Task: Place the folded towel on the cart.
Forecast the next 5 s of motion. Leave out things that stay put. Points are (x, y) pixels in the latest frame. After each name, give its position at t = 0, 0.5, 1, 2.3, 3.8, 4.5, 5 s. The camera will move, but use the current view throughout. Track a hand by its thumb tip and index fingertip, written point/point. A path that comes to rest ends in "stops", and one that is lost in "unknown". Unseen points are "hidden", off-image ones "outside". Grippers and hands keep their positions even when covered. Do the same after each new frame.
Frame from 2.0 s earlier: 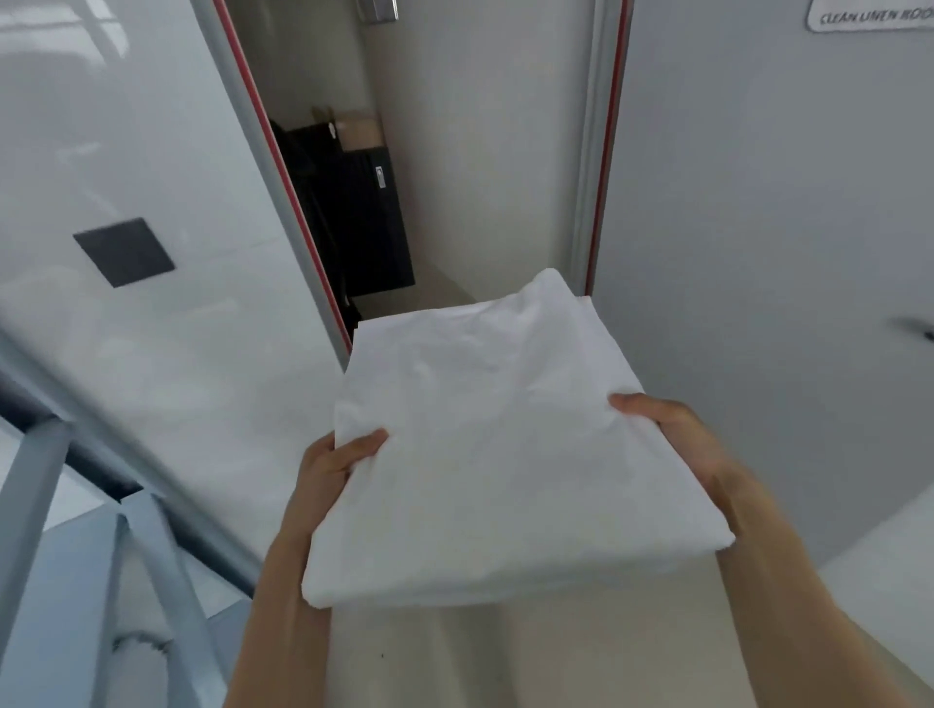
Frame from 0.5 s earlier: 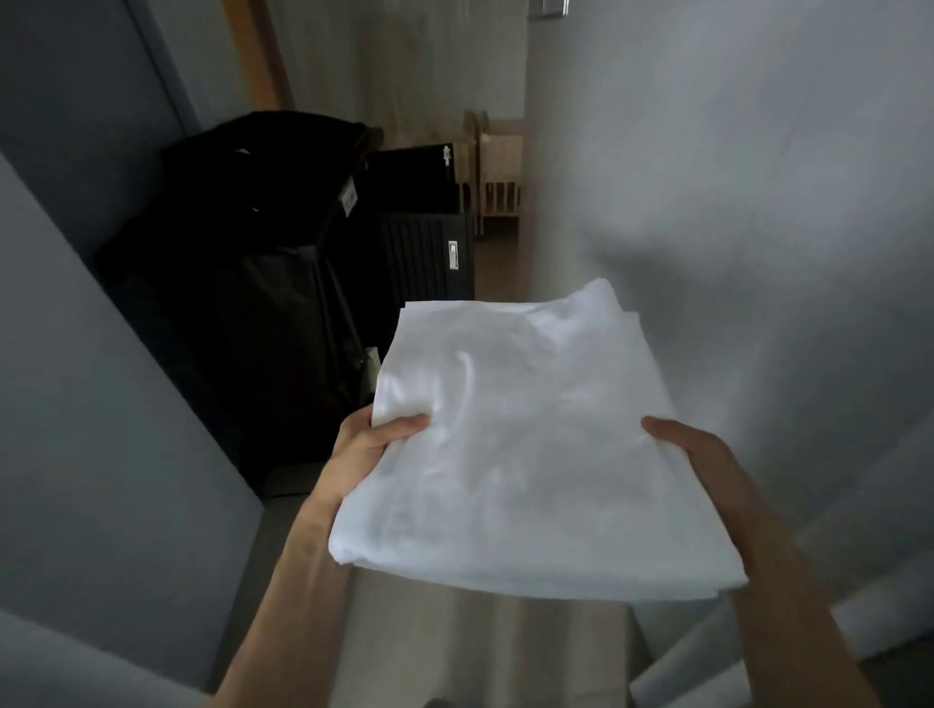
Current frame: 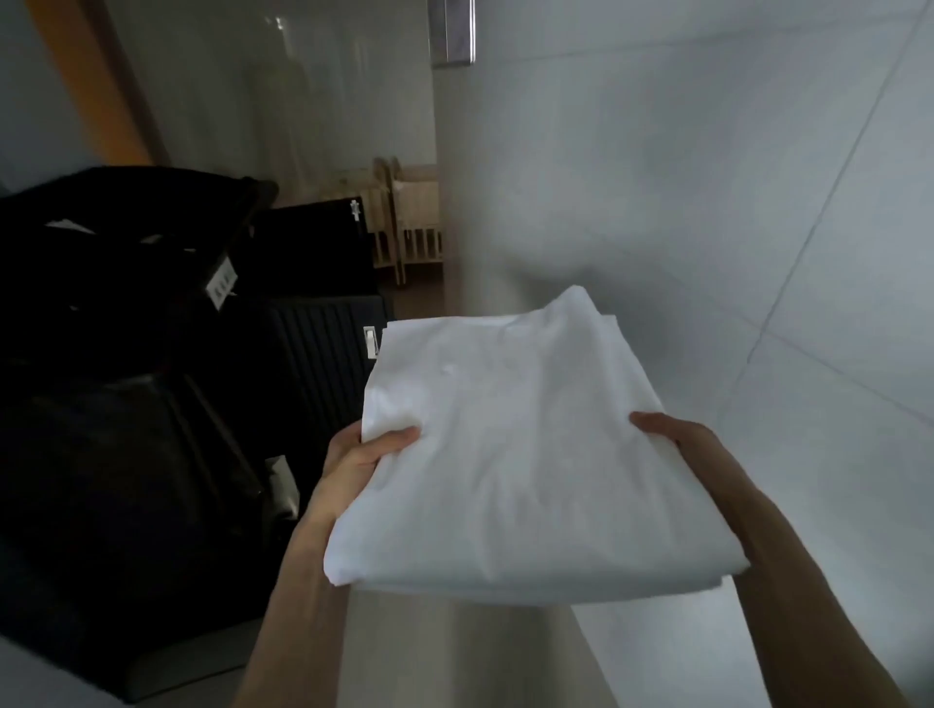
folded white towel: (522, 453) (486, 324) (443, 257) (336, 289) (332, 381) (248, 422) (252, 444)
left hand: (421, 433)/(419, 424) (423, 294)/(419, 294) (400, 232)/(394, 233) (318, 268)/(318, 272) (328, 368)/(323, 377) unknown
right hand: (630, 417)/(620, 432) (547, 288)/(545, 302) (488, 219)/(483, 233) (348, 246)/(348, 256) (327, 342)/(326, 352) (262, 383)/(261, 392) (264, 405)/(262, 413)

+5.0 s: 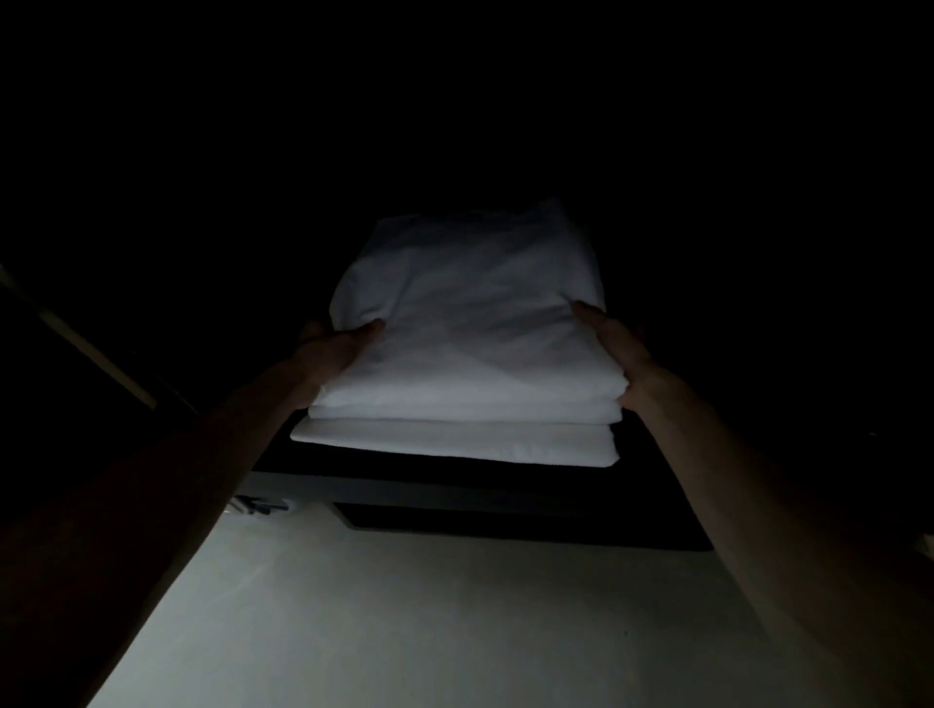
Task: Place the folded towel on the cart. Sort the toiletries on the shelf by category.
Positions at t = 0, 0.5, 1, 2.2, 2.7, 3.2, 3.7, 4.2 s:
folded white towel: (470, 318) (468, 338) (463, 338) (460, 366) (460, 366) (460, 366) (460, 366) hidden
left hand: (379, 309)/(349, 312) (373, 340)/(329, 324) (423, 311)/(405, 275) unknown
right hand: (569, 300)/(574, 318) (576, 319)/(599, 318) (500, 308)/(518, 271) outside unknown

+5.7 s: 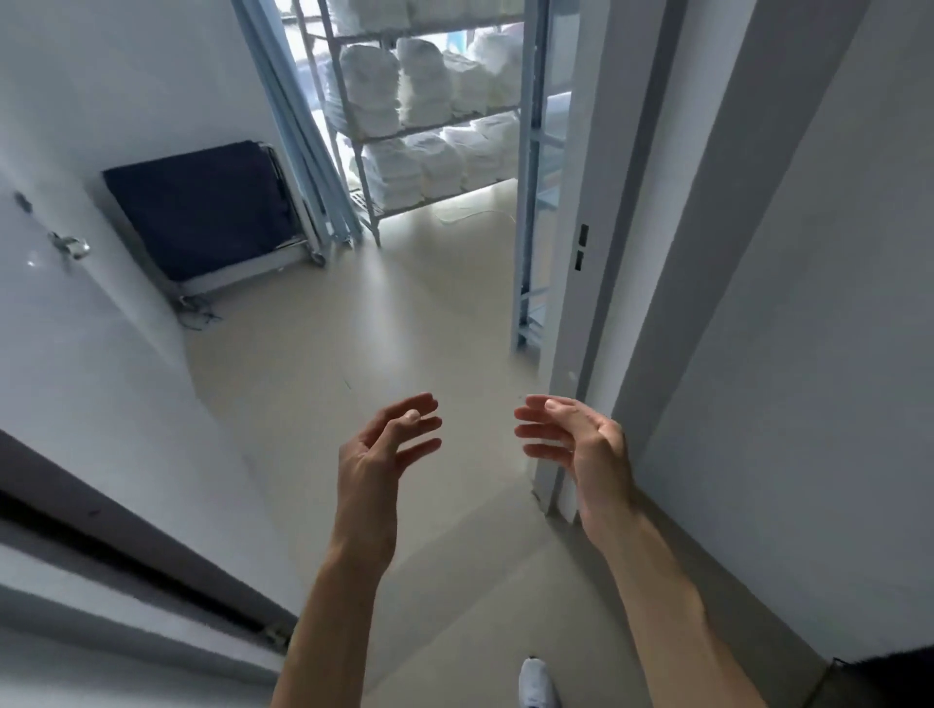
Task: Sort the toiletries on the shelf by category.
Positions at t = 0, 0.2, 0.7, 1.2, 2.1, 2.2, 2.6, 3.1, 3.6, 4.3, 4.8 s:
left hand: (416, 418)/(436, 400) (378, 315)/(397, 300) (337, 219)/(348, 216) (309, 114)/(317, 114) (364, 72)/(369, 73) (368, 72)/(375, 72) (402, 58)/(408, 58) (436, 41)/(443, 42) (519, 47)/(526, 51) (594, 56)/(598, 58) (618, 79)/(620, 79)
right hand: (551, 408)/(527, 405) (505, 312)/(487, 312) (420, 219)/(407, 220) (383, 121)/(374, 122) (410, 80)/(404, 80) (412, 78)/(407, 79) (435, 67)/(433, 70) (464, 47)/(461, 46) (533, 56)/(533, 58) (600, 64)/(604, 67) (618, 88)/(623, 90)

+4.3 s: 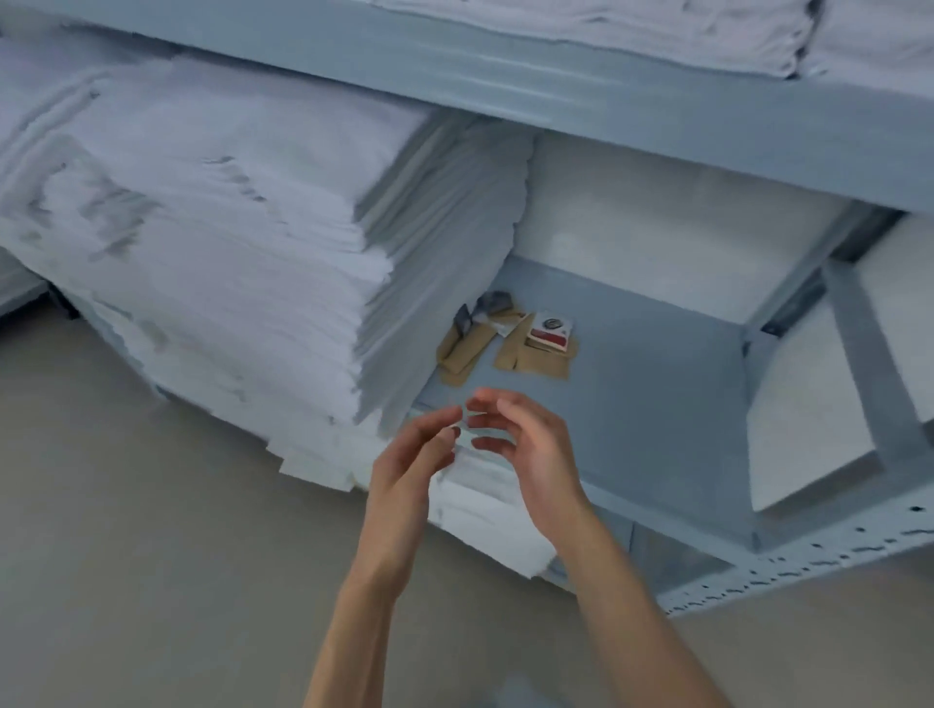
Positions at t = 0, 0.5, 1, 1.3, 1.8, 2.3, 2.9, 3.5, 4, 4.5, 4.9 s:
white and red coffee sachet: (550, 331) (550, 331) (550, 331) (550, 331) (550, 331) (550, 331) (538, 345) (562, 341) (612, 386) hidden hidden
white and red coffee sachet: hidden (506, 323) (506, 323) (506, 323) (506, 323) (506, 323) (513, 322) (515, 314) (586, 373) (653, 449) (669, 462)
left hand: (450, 431)/(471, 412) (528, 354)/(545, 345) (520, 358)/(530, 359) (506, 385)/(514, 376) (488, 388)/(500, 387) (506, 351)/(505, 340) (506, 334)/(498, 329) (490, 312)/(492, 322) (580, 377)/(586, 371) (643, 463)/(645, 441) (641, 476)/(659, 458)
right hand: (499, 403)/(473, 398) (567, 355)/(547, 350) (526, 366)/(523, 355) (540, 396)/(545, 378) (546, 401)/(545, 378) (532, 355)/(543, 334) (519, 357)/(539, 344) (566, 344)/(564, 345) (599, 398)/(599, 386) (676, 457)/(682, 446) (682, 469)/(704, 457)

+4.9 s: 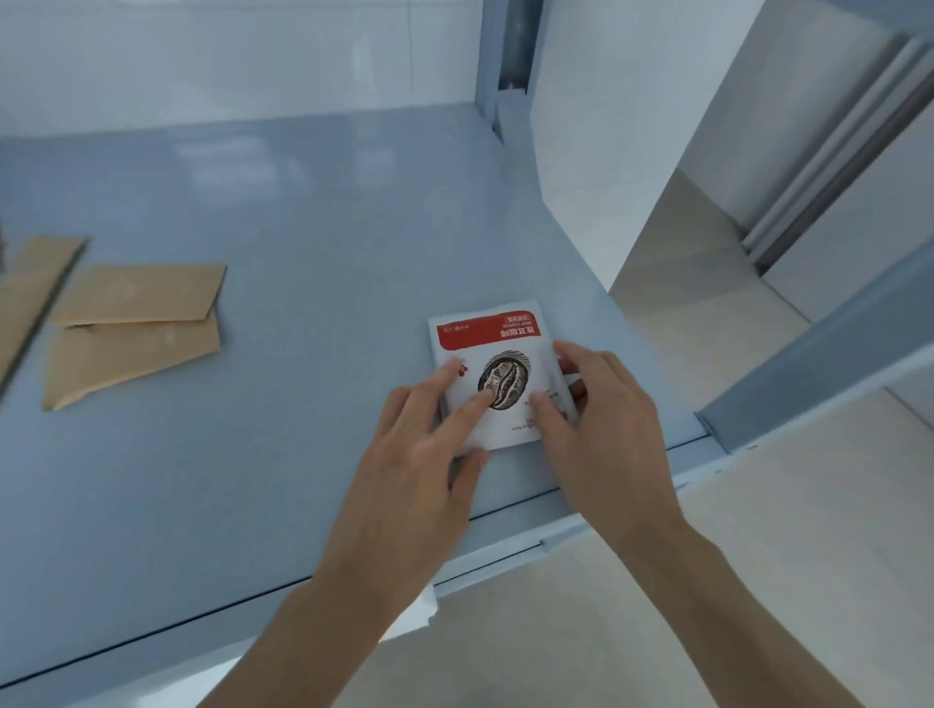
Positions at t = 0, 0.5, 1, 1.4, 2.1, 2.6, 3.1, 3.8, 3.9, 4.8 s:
white and red coffee sachet: (499, 377) (590, 390) (577, 383) stops
wide brown 'Glow Up' packet: (142, 293) (142, 293) (142, 293) (142, 293) (207, 385) (228, 383) (197, 378) (176, 363) (119, 402) (420, 429)
wide brown 'Stay Dry' packet: (128, 359) (128, 359) (128, 359) (128, 359) (169, 437) (123, 441) (126, 445) (155, 431) (144, 450) hidden
left hand: (471, 457)/(480, 395) (578, 478)/(586, 423) (368, 396)/(377, 357) (83, 435)/(73, 387) (79, 422)/(28, 384) (52, 429)/outside outside (43, 427)/outside (43, 431)/outside (396, 443)/(409, 409)
right hand: (531, 387)/(551, 336) (635, 410)/(654, 366) (469, 348)/(476, 296) (176, 384)/(177, 305) (136, 389)/(185, 326) (195, 366)/(235, 293) (149, 378)/(225, 301) (175, 326)/(204, 376) (113, 365)/(170, 394) (412, 394)/(466, 345)

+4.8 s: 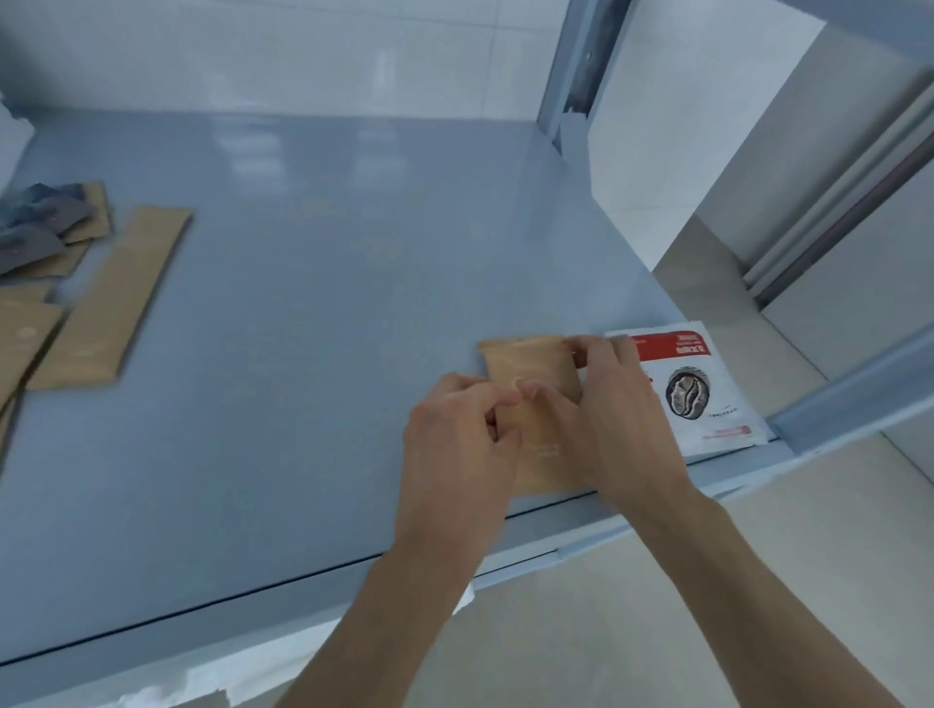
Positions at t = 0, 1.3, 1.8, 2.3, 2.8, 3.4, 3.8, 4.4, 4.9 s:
long brown toothbrush packet: (112, 296) (112, 296) (149, 315) (151, 287) (201, 251) (116, 346) (318, 394) (429, 427) (437, 433)
pair of long brown packets: (17, 350) outside outside outside outside (19, 355) (267, 391) (405, 424) (410, 442)
left hand: (509, 421)/(525, 390) (65, 439)/(20, 400) (49, 430)/(10, 401) (34, 441)/outside (57, 438)/outside (54, 386)/(106, 408) (307, 400)/(351, 405) (421, 417)/(410, 471) (113, 452)/(114, 434)
right hand: (519, 378)/(564, 339) (99, 417)/(88, 366) (146, 402)/(167, 329) (192, 362)/(203, 314) (213, 334)/(226, 327) (134, 416)/(141, 447) (349, 422)/(318, 395) (462, 441)/(458, 457) (245, 455)/(226, 401)

